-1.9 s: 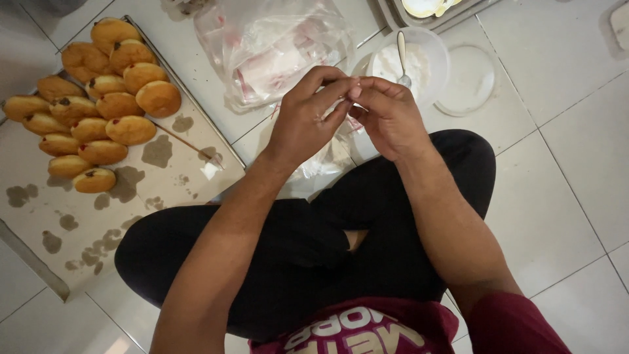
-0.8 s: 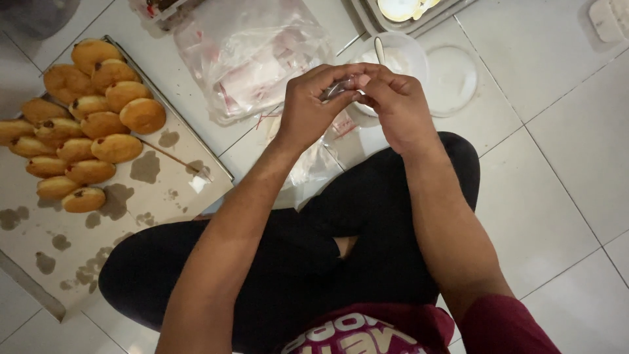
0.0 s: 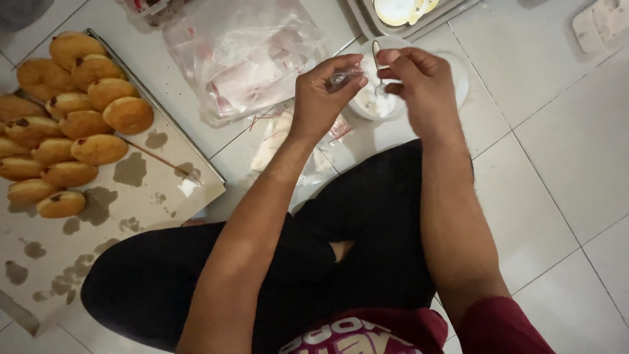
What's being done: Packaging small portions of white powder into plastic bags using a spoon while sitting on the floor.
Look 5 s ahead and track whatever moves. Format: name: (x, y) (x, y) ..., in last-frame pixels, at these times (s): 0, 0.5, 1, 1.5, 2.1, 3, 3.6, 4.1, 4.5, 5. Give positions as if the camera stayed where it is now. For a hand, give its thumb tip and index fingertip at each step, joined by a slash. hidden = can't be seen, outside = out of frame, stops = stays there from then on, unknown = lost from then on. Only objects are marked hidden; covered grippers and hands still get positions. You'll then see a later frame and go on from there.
metal spoon with white handle: (378, 69) (380, 70) (398, 62) (381, 63) (416, 56) (416, 56) (417, 56) (461, 46) (463, 41) (463, 39)
small clear zip bag: (344, 78) (335, 75) (336, 77) (334, 78) (345, 83) (350, 84) (356, 81) (391, 73) (400, 69) (399, 70)
left hand: (365, 79)/(362, 57) (354, 77)/(349, 54) (355, 79)/(351, 57) (352, 80)/(348, 60) (362, 85)/(358, 64) (369, 87)/(363, 64) (373, 85)/(366, 63) (402, 80)/(401, 57) (403, 71)/(403, 54) (404, 74)/(405, 53)
right hand: (390, 54)/(380, 56) (377, 66)/(387, 73) (405, 50)/(412, 50) (385, 51)/(394, 49) (428, 42)/(439, 41) (424, 44)/(435, 40) (423, 44)/(433, 42) (455, 38)/(466, 40) (451, 38)/(461, 41) (453, 33)/(461, 40)

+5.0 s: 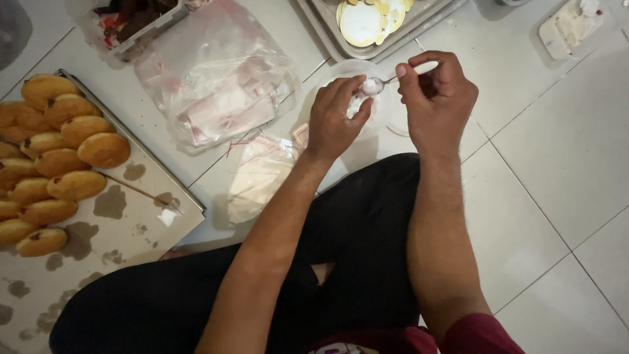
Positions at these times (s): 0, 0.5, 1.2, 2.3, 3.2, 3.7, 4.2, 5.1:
metal spoon with white handle: (396, 78) (393, 77) (388, 78) (420, 67) (352, 77) (358, 73) (364, 75) (381, 74)
small clear zip bag: (362, 94) (360, 94) (358, 93) (347, 96) (326, 75) (325, 80) (328, 86) (338, 93)
left hand: (368, 97)/(364, 79) (364, 97)/(361, 80) (361, 96)/(358, 79) (356, 97)/(351, 81) (332, 80)/(324, 59) (332, 86)/(324, 64) (333, 91)/(327, 70) (347, 96)/(341, 78)
right hand: (400, 63)/(411, 68) (398, 64)/(409, 67) (393, 67)/(403, 68) (435, 54)/(440, 61) (348, 74)/(353, 78) (361, 63)/(366, 69) (370, 60)/(374, 68) (388, 60)/(397, 61)

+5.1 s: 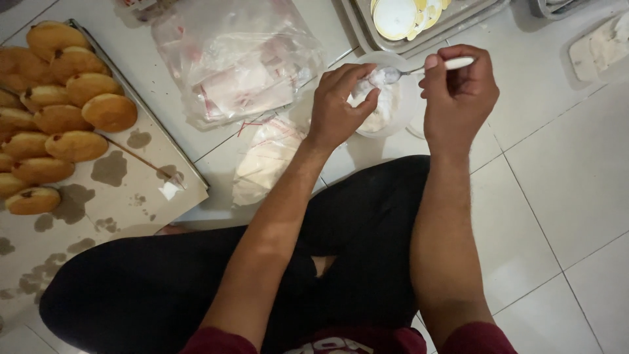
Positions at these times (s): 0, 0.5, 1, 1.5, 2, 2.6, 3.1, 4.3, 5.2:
metal spoon with white handle: hidden hidden (404, 98) (406, 105) (412, 91) (385, 96) stops
small clear zip bag: (368, 84) (366, 83) (367, 86) (368, 88) (364, 86) (370, 88) (371, 90) (377, 97) (370, 98)
left hand: (376, 89)/(374, 68) (376, 87)/(372, 66) (376, 88)/(374, 68) (376, 92)/(374, 71) (373, 90)/(370, 70) (376, 92)/(373, 70) (377, 92)/(374, 73) (369, 86)/(372, 82) (361, 88)/(358, 95)
right hand: (433, 55)/(441, 57) (403, 74)/(410, 74) (413, 83)/(416, 87) (412, 90)/(423, 83) (427, 71)/(428, 78) (408, 79)/(430, 69) (408, 93)/(430, 82) (392, 91)/(400, 85) (377, 105)/(380, 86)

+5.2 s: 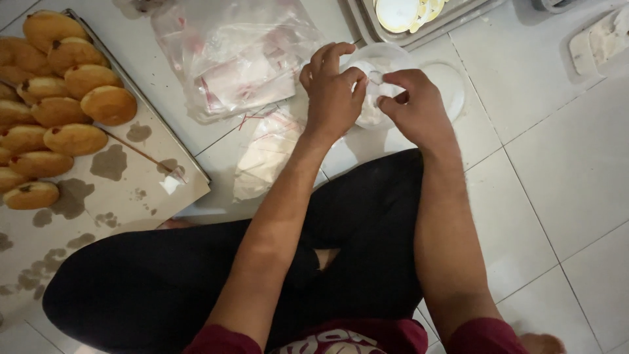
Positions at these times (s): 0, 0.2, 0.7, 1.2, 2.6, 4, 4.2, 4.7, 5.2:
small clear zip bag: (374, 90) (372, 93) (363, 88) (371, 94) (370, 93) (301, 144) (274, 138) (159, 191) (148, 197)
left hand: (364, 80)/(361, 87) (361, 83)/(359, 90) (355, 78)/(357, 82) (369, 88)/(363, 82) (366, 88)/(367, 90) (293, 137)/(292, 137) (273, 131)/(270, 128) (150, 187)/(164, 182) (154, 173)/(160, 156)
right hand: (381, 97)/(384, 78) (380, 94)/(391, 99) (373, 85)/(375, 89) (383, 88)/(382, 93) (376, 87)/(378, 90) (306, 132)/(309, 129) (299, 136)/(299, 127) (303, 133)/(303, 129) (218, 149)/(230, 142)

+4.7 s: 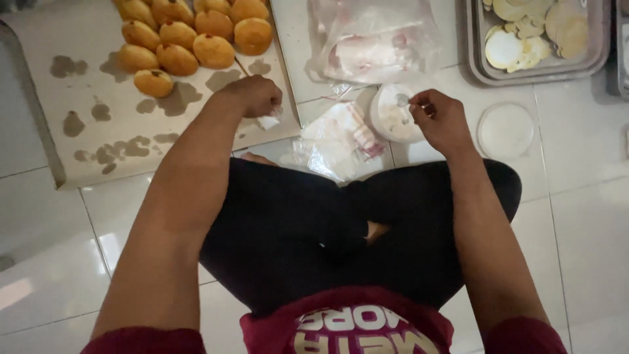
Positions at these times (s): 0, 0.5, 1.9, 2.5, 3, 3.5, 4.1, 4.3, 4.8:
small clear zip bag: hidden hidden (430, 106) (424, 106) (421, 107) (419, 107) (417, 103) stops
left hand: (266, 109)/(274, 112) (277, 98)/(284, 88) (431, 106)/(430, 97) (424, 103)/(422, 104) (423, 101)/(421, 103) (419, 100)/(420, 101) (418, 95)/(416, 101) (416, 95)/(414, 101) (410, 98)/(410, 103)
right hand: (415, 107)/(413, 106) (326, 104)/(335, 102) (436, 96)/(431, 103) (429, 97)/(427, 107) (426, 98)/(424, 107) (424, 105)/(423, 104) stops

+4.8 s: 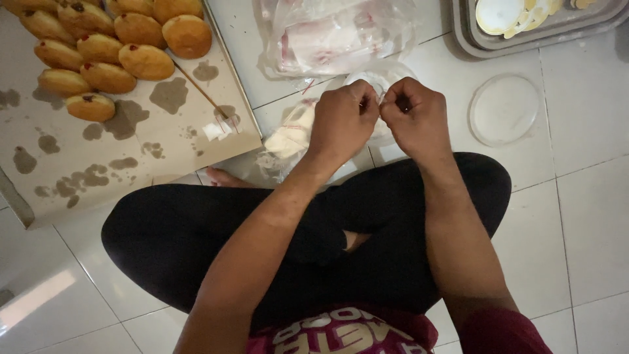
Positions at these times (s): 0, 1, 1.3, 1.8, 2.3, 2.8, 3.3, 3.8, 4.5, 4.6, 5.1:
small clear zip bag: (380, 103) (381, 100) (388, 102) (385, 102) (383, 99) (381, 100) (377, 93) (378, 90) (369, 85) (368, 88) (372, 90)
left hand: (371, 100)/(374, 105) (369, 102)/(372, 104) (382, 120)/(393, 91) (378, 109)/(386, 89) (382, 99)/(386, 83) (376, 101)/(381, 87) (372, 97)/(384, 66) (369, 94)/(384, 73) (367, 80)/(375, 65) (366, 80)/(375, 71) (370, 81)/(380, 73)
right hand: (389, 105)/(387, 106) (392, 98)/(395, 99) (396, 104)/(404, 96) (385, 100)/(401, 97) (397, 102)/(388, 96) (377, 99)/(375, 96) (377, 87)/(374, 82) (373, 89)/(369, 84) (378, 84)/(371, 80) (377, 86)/(368, 77) (378, 87)/(365, 82)

